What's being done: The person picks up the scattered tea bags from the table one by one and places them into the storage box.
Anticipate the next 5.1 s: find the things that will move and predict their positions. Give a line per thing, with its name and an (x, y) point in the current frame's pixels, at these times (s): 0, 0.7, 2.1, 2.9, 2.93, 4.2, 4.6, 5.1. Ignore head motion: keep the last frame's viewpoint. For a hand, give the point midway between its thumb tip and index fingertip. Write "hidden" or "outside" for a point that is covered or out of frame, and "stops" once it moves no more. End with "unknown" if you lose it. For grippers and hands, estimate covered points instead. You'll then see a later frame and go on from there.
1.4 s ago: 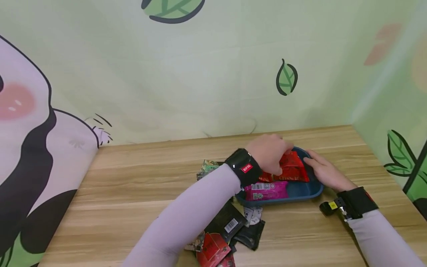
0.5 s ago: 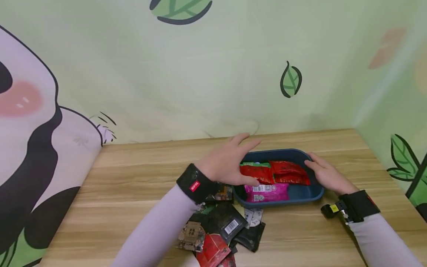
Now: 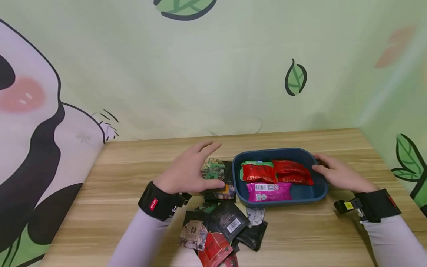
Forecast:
dark tea bag with mint label: (215, 171) (214, 174) (216, 173) (234, 172) (236, 172) (256, 177) stops
left hand: (220, 160) (213, 170) (214, 169) (231, 166) (233, 166) (251, 163) (227, 177) (210, 209)

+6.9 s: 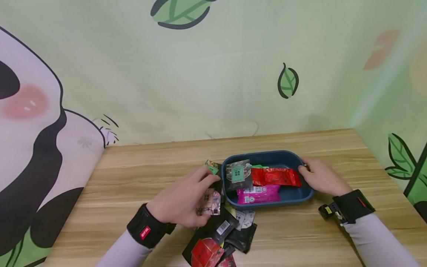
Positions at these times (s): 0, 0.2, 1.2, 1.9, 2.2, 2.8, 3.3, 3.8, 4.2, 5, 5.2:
floral tea bag with beige label: (209, 202) (226, 193) (281, 168) (275, 175) stops
leafy tea bag with green label: (213, 168) (213, 168) (213, 168) (213, 168) (213, 168) (210, 169) (212, 168) (209, 166) (208, 160) (250, 159) (264, 161)
left hand: (213, 193) (228, 185) (276, 163) (235, 165) (212, 166) (213, 164) (214, 164) (210, 163) (208, 157) (248, 157) (261, 159)

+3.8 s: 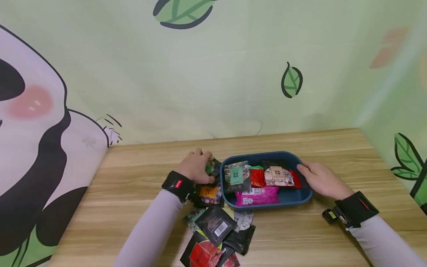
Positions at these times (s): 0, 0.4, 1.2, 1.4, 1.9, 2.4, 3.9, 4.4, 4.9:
leafy tea bag with green label: (212, 166) (211, 160) (253, 159) (267, 162) (281, 162) (278, 169) stops
left hand: (212, 163) (211, 157) (251, 157) (264, 159) (279, 160) (249, 160) (217, 164) (212, 165) (207, 162)

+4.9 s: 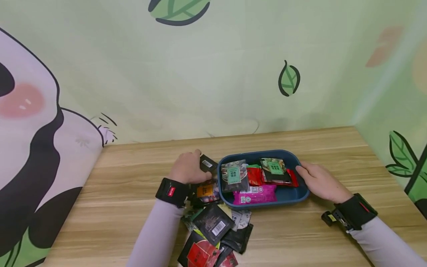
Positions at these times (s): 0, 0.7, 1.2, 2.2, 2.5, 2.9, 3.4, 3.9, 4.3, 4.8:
black tea bag with barcode: (209, 165) (225, 155) (273, 172) (281, 187) stops
red and black square tea bag: (199, 252) (199, 252) (199, 252) (199, 252) (199, 252) (199, 252) (199, 252) (205, 254) (203, 242) (224, 208)
left hand: (204, 161) (219, 155) (261, 168) (269, 177) (240, 183) (218, 202) (206, 230) (204, 240) (203, 225) (224, 195)

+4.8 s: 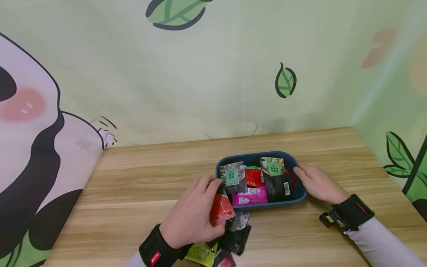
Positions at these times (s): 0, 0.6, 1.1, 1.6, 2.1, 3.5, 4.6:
red and black square tea bag: (221, 208) (241, 185) (240, 190) stops
black tea bag with barcode: (214, 226) (214, 226) (214, 226) (214, 226) (214, 226) (206, 214) (255, 168)
left hand: (221, 196) (241, 176) (246, 175) (231, 180) (213, 204) (207, 205) (250, 165)

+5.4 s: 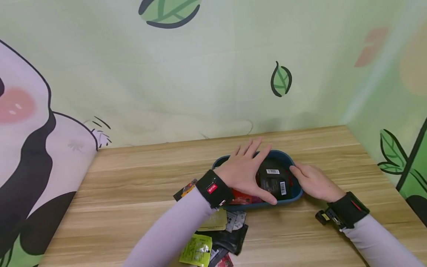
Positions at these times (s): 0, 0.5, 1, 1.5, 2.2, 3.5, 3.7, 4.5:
dark tea bag with orange label: (187, 189) (187, 189) (187, 189) (192, 191) (192, 191) (275, 174) (280, 172) (274, 188)
left hand: (266, 167) (222, 172) (199, 186) (195, 186) (191, 187) (265, 170) (269, 169) (233, 172)

